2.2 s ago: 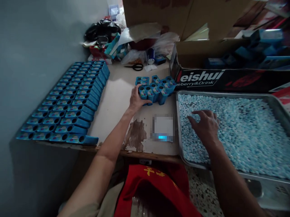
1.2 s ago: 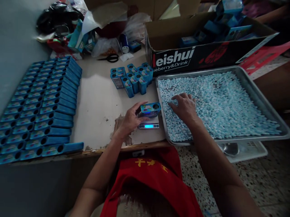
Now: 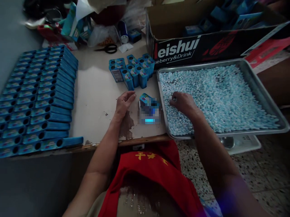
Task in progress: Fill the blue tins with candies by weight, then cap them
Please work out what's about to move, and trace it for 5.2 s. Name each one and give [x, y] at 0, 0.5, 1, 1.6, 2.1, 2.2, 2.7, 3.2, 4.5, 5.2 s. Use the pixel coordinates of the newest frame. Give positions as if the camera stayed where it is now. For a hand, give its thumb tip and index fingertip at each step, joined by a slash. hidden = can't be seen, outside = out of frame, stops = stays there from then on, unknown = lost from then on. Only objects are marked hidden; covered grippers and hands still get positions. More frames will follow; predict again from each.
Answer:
handful of blue-white candies: hidden [183, 94] [179, 100] [172, 102] [162, 98] [160, 99] [157, 99] hidden hidden hidden
left hand: [136, 95]/[135, 93] [138, 97]/[136, 95] [141, 100]/[141, 96] [142, 97]/[142, 96] [143, 96]/[142, 96] [143, 96]/[142, 96] [143, 97]/[143, 97] [144, 96]/[143, 97] [144, 98]/[143, 97] [144, 99]/[143, 98]
right hand: [172, 101]/[171, 101] [178, 85]/[182, 88] [175, 93]/[178, 94] [170, 100]/[169, 98] [158, 104]/[160, 97] [156, 105]/[158, 97] [155, 106]/[152, 100] [153, 108]/[152, 102] [165, 93]/[167, 93] [149, 99]/[159, 103]

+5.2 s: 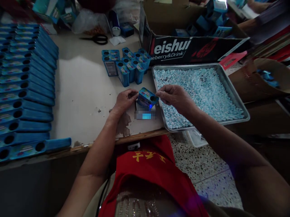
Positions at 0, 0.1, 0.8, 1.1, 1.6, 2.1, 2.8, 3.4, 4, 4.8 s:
left hand: [140, 95]/[139, 94] [139, 95]/[139, 94] [136, 97]/[139, 94] [134, 98]/[139, 94] [135, 98]/[139, 93] [135, 98]/[139, 94] [135, 98]/[139, 94] [135, 97]/[139, 94] [136, 95]/[139, 94] [147, 108]/[154, 100]
right hand: [150, 92]/[159, 97] [149, 93]/[156, 98] [158, 85]/[162, 93] [157, 86]/[162, 94] [157, 87]/[162, 95] [156, 90]/[160, 97] [164, 88]/[164, 91] [160, 92]/[160, 94] [159, 91]/[160, 94] [159, 94]/[158, 95]

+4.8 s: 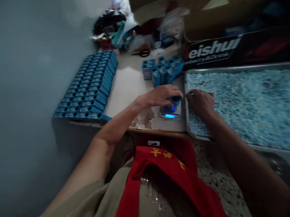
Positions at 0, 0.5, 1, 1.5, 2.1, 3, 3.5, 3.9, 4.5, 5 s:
blue candy tin: [173, 101] [102, 108] [103, 116] [101, 110] stops
blue candy tin: [156, 78] [156, 78] [156, 78] [154, 75] [161, 91] [174, 98] stops
handful of blue-white candies: hidden hidden hidden hidden hidden [210, 104] [220, 104] [204, 91] [186, 90] [207, 86]
left hand: [170, 106]/[179, 98] [104, 109]/[106, 102] [110, 117]/[108, 109] [161, 82]/[151, 68] [163, 94]/[159, 83] [143, 104]/[140, 100] [152, 104]/[151, 98] [148, 104]/[146, 98] [145, 104]/[144, 98] [145, 104]/[144, 99]
right hand: [189, 95]/[188, 96] [189, 97]/[188, 98] [189, 96]/[187, 98] [186, 95]/[185, 97] [189, 91]/[188, 94] [209, 105]/[206, 105] [211, 106]/[212, 108] [195, 93]/[199, 96] [181, 97]/[176, 93] [197, 86]/[199, 84]

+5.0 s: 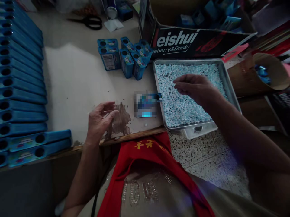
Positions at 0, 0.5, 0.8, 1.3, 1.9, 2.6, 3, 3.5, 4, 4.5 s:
handful of blue-white candies: [180, 88] [174, 102] [173, 99] [171, 94] [171, 94] hidden hidden hidden hidden hidden
left hand: [118, 111]/[114, 103] [131, 122]/[129, 119] [129, 121]/[127, 117] [134, 129]/[132, 125] [136, 126]/[136, 127] [146, 127]/[150, 128] [147, 128]/[148, 129] [155, 97]/[156, 99] [151, 93]/[152, 83] [153, 105]/[157, 91]
right hand: [172, 88]/[174, 85] [170, 106]/[169, 103] [167, 100]/[169, 99] [161, 100]/[163, 98] [157, 99]/[161, 96] [156, 92]/[158, 93] [174, 101]/[171, 100] [171, 104]/[170, 104] [178, 100]/[174, 100] [170, 92]/[170, 90]

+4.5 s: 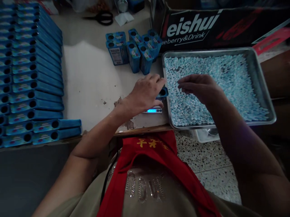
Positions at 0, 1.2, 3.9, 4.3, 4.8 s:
blue candy tin: [159, 93] [71, 118] [62, 121] [70, 116] [74, 104]
blue candy tin: [146, 61] [145, 63] [154, 96] stops
left hand: [158, 101]/[163, 86] [79, 119]/[75, 108] [53, 117]/[54, 114] [68, 113]/[69, 108] [77, 100]/[76, 98]
right hand: [178, 87]/[178, 85] [154, 60]/[144, 58] [191, 97]/[188, 91] [180, 91]/[184, 87] [175, 90]/[174, 87]

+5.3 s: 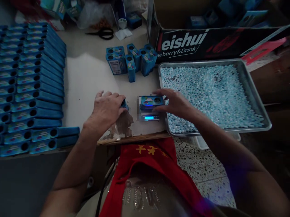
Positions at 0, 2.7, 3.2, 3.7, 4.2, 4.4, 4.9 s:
blue candy tin: [121, 105] [152, 100] [152, 100] [128, 95] [54, 126] [55, 130] [72, 126]
blue candy tin: [152, 102] [177, 57] [178, 72] [164, 90] [156, 103] [157, 102] [155, 100]
left hand: [122, 108]/[123, 102] [180, 69]/[177, 53] [166, 95]/[170, 70] [132, 100]/[131, 91] [72, 124]/[72, 113] [70, 127]/[72, 121] [89, 115]/[92, 101]
right hand: [153, 108]/[151, 96] [197, 70]/[191, 65] [175, 79]/[181, 65] [160, 94]/[163, 83] [154, 108]/[154, 95] [162, 100]/[162, 93] [179, 115]/[177, 104]

